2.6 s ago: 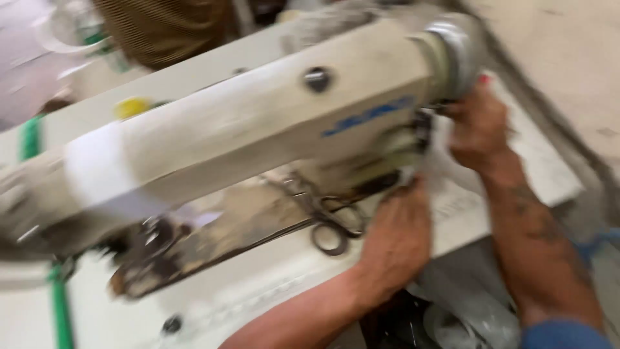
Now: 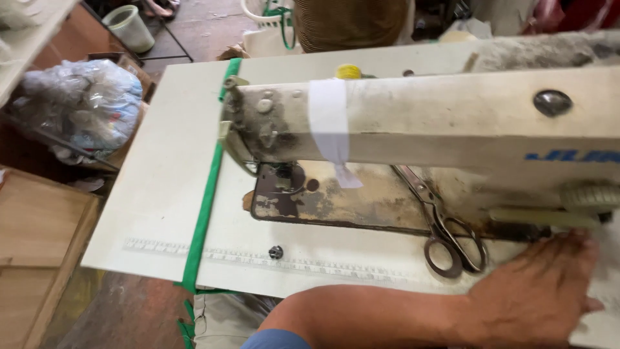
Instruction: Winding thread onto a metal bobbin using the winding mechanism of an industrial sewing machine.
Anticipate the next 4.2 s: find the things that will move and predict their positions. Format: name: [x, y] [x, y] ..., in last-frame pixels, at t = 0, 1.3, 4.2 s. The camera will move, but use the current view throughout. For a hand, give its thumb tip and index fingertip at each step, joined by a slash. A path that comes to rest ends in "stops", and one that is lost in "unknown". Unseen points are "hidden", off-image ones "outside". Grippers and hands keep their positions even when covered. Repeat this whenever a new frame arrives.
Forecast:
left hand: [596, 308]/[591, 248] [618, 325]/[595, 261] [602, 317]/[591, 241]
right hand: [582, 168]/[567, 147] outside unknown

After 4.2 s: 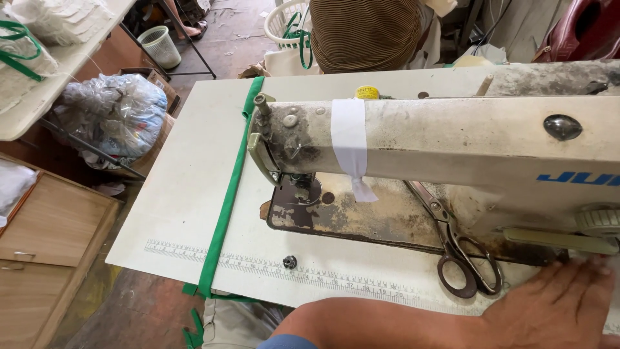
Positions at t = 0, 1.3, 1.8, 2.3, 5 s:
left hand: [618, 344]/[607, 268] outside/[607, 274] outside/[607, 269] outside/[604, 266] outside/[594, 266]

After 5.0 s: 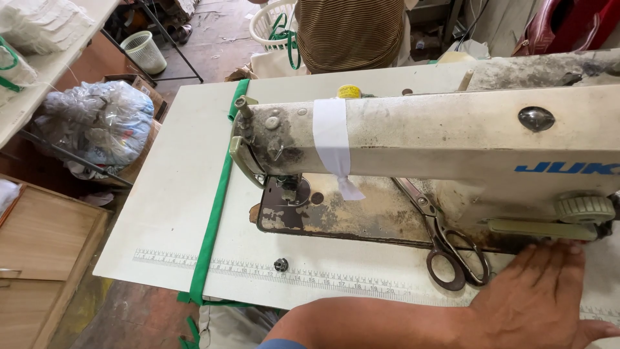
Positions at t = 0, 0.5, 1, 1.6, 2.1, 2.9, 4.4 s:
left hand: [609, 331]/[580, 246] [611, 331]/[580, 246] [612, 331]/[582, 248] outside/[587, 268] outside/[592, 267] outside/[592, 267] outside/[596, 269]

